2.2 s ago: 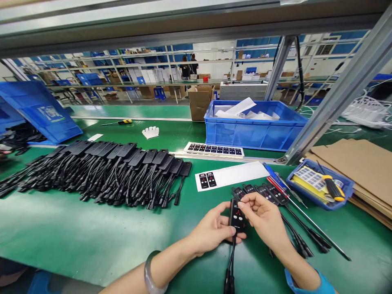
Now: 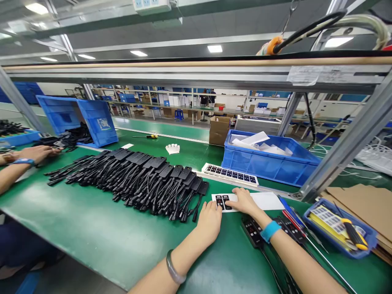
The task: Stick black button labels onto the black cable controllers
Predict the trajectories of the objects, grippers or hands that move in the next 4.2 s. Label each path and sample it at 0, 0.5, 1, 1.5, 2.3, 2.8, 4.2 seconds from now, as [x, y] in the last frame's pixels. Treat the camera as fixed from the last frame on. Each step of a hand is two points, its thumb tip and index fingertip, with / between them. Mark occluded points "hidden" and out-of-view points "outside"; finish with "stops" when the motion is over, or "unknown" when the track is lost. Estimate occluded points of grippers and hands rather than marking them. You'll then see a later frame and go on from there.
black cable controller: [203, 188] [203, 188] [203, 188] [208, 192] [248, 236] [249, 237] [244, 231]
black button label: [227, 203] [226, 200] [241, 191] [259, 220] [251, 235] [251, 238] [245, 230]
white label backing strip: [252, 201] [252, 201] [238, 200] [246, 197] stops
left hand: [217, 214]/[220, 210] [218, 213]/[221, 208] [213, 206]/[214, 198] [211, 200]/[208, 188] [259, 259]/[255, 228] [261, 251]/[256, 229] [247, 224]/[250, 219]
right hand: [230, 201]/[232, 193] [226, 199]/[224, 193] [250, 190]/[248, 190] [268, 217]/[267, 217] [255, 224]/[255, 226] [255, 225]/[255, 226] [251, 230]/[247, 212]

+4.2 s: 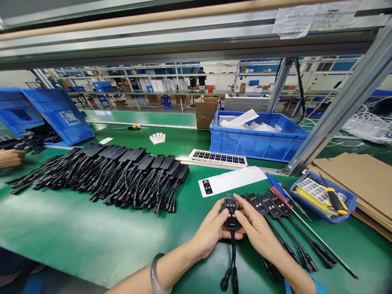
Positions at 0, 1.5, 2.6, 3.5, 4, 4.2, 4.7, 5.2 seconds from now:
black cable controller: [182, 171] [182, 171] [192, 168] [240, 217] [240, 220] [241, 220] [242, 220] [234, 216]
black button label: [207, 187] [210, 190] [250, 199] [242, 216] [242, 220] [243, 220] [242, 221] [234, 216]
left hand: [231, 208]/[235, 202] [204, 187]/[201, 174] [193, 179]/[188, 166] [246, 238]/[242, 213] [249, 232]/[243, 215] [250, 233]/[244, 215] [250, 235]/[244, 217] [231, 210]/[233, 211]
right hand: [235, 214]/[232, 196] [210, 180]/[209, 182] [261, 199]/[258, 199] [245, 204]/[248, 209] [244, 206]/[247, 210] [244, 205]/[248, 210] [244, 206]/[248, 203] [227, 234]/[232, 197]

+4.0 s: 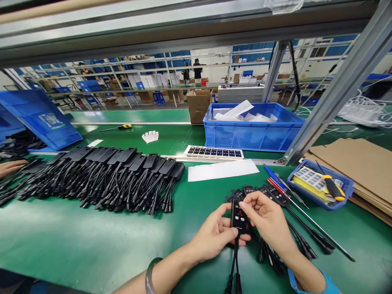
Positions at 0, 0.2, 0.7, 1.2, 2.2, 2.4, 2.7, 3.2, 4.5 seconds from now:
black cable controller: [238, 216] [239, 215] [240, 216] [232, 212] [240, 203] [240, 203] [240, 203] [240, 203] [231, 224]
black button label: [239, 216] [240, 215] [241, 217] [232, 213] [240, 203] [240, 203] [240, 203] [240, 203] hidden
white label backing strip: [223, 170] [223, 170] [223, 170] [223, 170] [220, 171] [218, 172] [220, 152] [245, 108] hidden
left hand: [247, 229]/[241, 210] [248, 230]/[241, 211] [248, 232]/[242, 213] [228, 206]/[231, 208] [221, 206]/[219, 192] [223, 215]/[221, 194] [228, 227]/[227, 194] [230, 237]/[234, 201] [235, 246]/[235, 222]
right hand: [241, 202]/[245, 206] [241, 201]/[246, 206] [242, 201]/[245, 198] [225, 231]/[229, 193] [247, 170]/[250, 167] [244, 163]/[250, 165] [250, 138]/[254, 136] [286, 105]/[281, 106] [261, 223]/[251, 217]

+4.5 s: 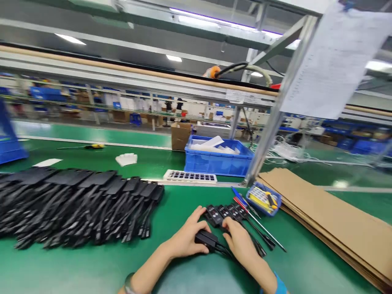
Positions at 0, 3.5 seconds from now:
bunch of labeled black controllers: [230, 213] [238, 210]
left hand: [210, 256]/[210, 235] [230, 218]/[233, 206]
right hand: [229, 233]/[222, 229] [309, 277]/[294, 267]

